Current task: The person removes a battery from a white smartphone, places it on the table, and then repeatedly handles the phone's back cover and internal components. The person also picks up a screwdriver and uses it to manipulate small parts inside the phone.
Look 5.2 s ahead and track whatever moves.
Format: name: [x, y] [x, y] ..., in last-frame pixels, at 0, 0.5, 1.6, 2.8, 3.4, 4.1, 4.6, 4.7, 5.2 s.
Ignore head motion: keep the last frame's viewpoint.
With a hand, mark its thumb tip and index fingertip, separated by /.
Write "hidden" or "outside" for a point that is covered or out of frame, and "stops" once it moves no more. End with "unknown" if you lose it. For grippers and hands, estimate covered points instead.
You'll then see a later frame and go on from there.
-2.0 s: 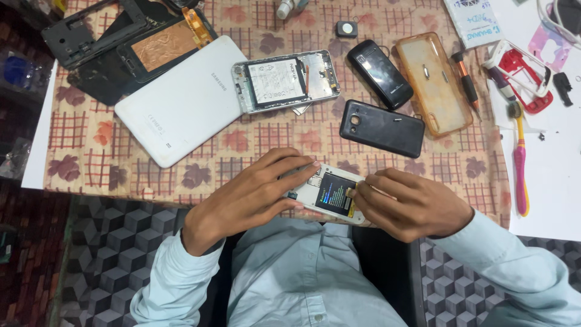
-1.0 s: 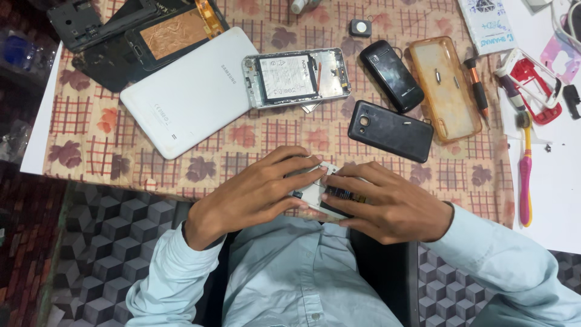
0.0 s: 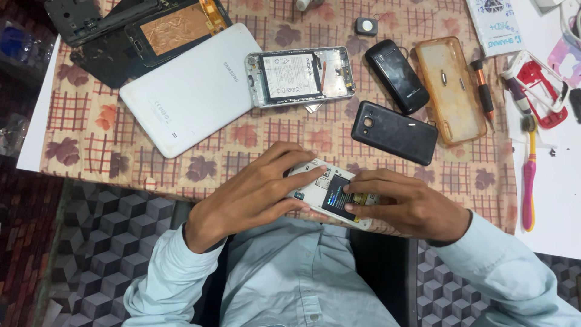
white smartphone body without back cover: [330, 192] [328, 187] [328, 185] [340, 164] [344, 163] [341, 164] [340, 165] [340, 166] [344, 160]
left hand: [305, 207]/[325, 167] [305, 207]/[321, 161] [299, 202]/[319, 162] [303, 141]/[311, 122] [328, 164]/[333, 149] [323, 159]/[333, 152] [323, 160]/[332, 154] stops
right hand: [376, 215]/[351, 207] [377, 218]/[337, 207] [365, 217]/[342, 190] [351, 187]/[350, 166] [354, 186]/[352, 166] [354, 188]/[349, 165] [354, 192]/[351, 168] [354, 193]/[351, 169] [355, 187]/[353, 164]

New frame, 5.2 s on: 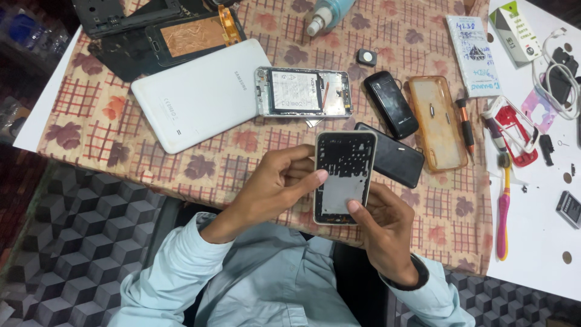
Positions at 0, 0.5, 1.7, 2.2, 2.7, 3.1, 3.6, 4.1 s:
white smartphone body without back cover: [344, 177] [346, 176] [346, 176] [346, 176] [322, 171] [321, 186] [315, 184] [316, 184]
left hand: [327, 174]/[330, 170] [324, 188]/[329, 177] [323, 186]/[314, 186] [324, 185]/[314, 181] [309, 201]/[319, 117] [314, 221]/[322, 143] [307, 218]/[318, 160] [303, 216]/[319, 166]
right hand: [352, 203]/[351, 182] [355, 202]/[353, 181] [356, 207]/[353, 183] [368, 200]/[355, 184] [323, 217]/[339, 188] [319, 221]/[335, 178] [326, 214]/[337, 172] [336, 205]/[355, 170]

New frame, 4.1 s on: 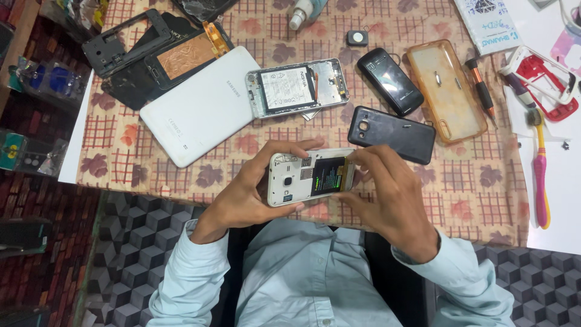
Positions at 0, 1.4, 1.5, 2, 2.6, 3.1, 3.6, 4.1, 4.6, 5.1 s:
white smartphone body without back cover: [312, 176] [304, 166] [304, 165] [304, 162] [301, 153] [302, 159] [303, 163] [317, 187] [313, 162] [307, 163]
black and yellow phone battery: [331, 176] [323, 161] [323, 161] [328, 161] [389, 175] [384, 176] [378, 185] [385, 182] stops
left hand: [303, 209]/[306, 159] [308, 196]/[288, 147] [308, 195]/[288, 147] [300, 192]/[290, 131] [280, 180]/[275, 105] [280, 186]/[281, 111] [294, 198]/[286, 115] [314, 219]/[311, 139] [290, 169]/[285, 119] [294, 169]/[285, 115]
right hand: [341, 195]/[352, 157] [337, 200]/[344, 148] [334, 202]/[345, 148] [337, 172]/[353, 138] [395, 185]/[396, 154] [390, 190]/[392, 163] [380, 207]/[389, 168] [326, 225]/[324, 181] [328, 222]/[337, 173] [329, 215]/[338, 183]

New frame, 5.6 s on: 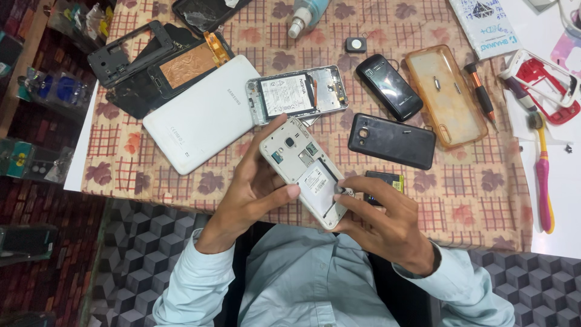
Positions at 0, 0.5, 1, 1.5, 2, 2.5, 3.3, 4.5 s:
white smartphone body without back cover: [306, 173] [309, 176] [309, 180] [299, 178] [298, 178] [301, 197] [312, 215] [319, 217]
left hand: [299, 192]/[284, 118] [299, 203]/[282, 120] [296, 210]/[301, 140] [259, 174]/[306, 148] [261, 163]/[305, 151] [273, 200]/[306, 163] [285, 189]/[341, 200] [306, 199]/[339, 225]
right hand: [328, 224]/[338, 196] [334, 227]/[347, 200] [326, 231]/[332, 207] [319, 218]/[309, 199] [321, 219]/[309, 199] [289, 270]/[297, 208] [331, 206]/[333, 163] [327, 200]/[331, 187]

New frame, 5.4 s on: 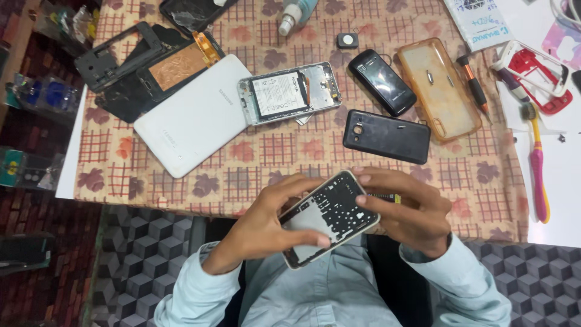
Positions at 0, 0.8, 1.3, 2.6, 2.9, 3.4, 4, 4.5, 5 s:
white smartphone body without back cover: [327, 219] [307, 159] [309, 161] [295, 156] [300, 155] [299, 155] [305, 155] [299, 164] [298, 171]
left hand: [329, 245]/[333, 183] [297, 190]/[283, 129] [299, 190]/[286, 131] [299, 172]/[279, 123] [299, 172]/[278, 120] [299, 172]/[278, 121] [282, 161]/[280, 123] [285, 167]/[284, 127] [290, 176]/[286, 131]
right hand: [358, 206]/[358, 195] [365, 183]/[365, 167] [391, 177]/[395, 165] [471, 83]/[461, 74] [459, 78]/[455, 70] [457, 82]/[455, 74] [415, 134]/[404, 125] [416, 130]/[413, 122] [411, 134]/[408, 126]

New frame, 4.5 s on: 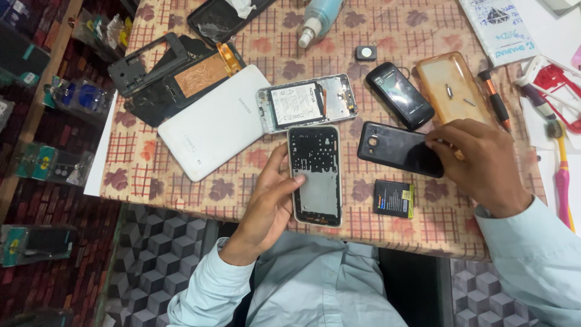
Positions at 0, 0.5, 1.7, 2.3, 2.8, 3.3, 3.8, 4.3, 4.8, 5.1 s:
white smartphone body without back cover: [315, 176] [313, 183] [287, 194] [292, 196] [296, 206] [280, 218] [275, 219] [280, 227] [306, 239] [313, 243]
small thin silver button piece: [469, 102] [469, 102] hidden hidden hidden [315, 208] [259, 222] [277, 223] [304, 226] [311, 231]
left hand: [301, 179]/[301, 139] [306, 188]/[303, 143] [273, 172]/[295, 177] [283, 174]/[297, 169] [292, 189]/[299, 180] [255, 205]/[287, 175] [233, 203]/[303, 152] [238, 183]/[295, 150] [267, 198]/[316, 182] [270, 233]/[308, 196]
right hand: [433, 146]/[430, 138] [428, 150]/[425, 141] [488, 94]/[484, 91] [478, 112]/[467, 103] [392, 216]/[389, 209] [320, 213]/[319, 204] [273, 225]/[269, 216] [292, 229]/[290, 219] [319, 233]/[318, 224] [323, 238]/[324, 230]

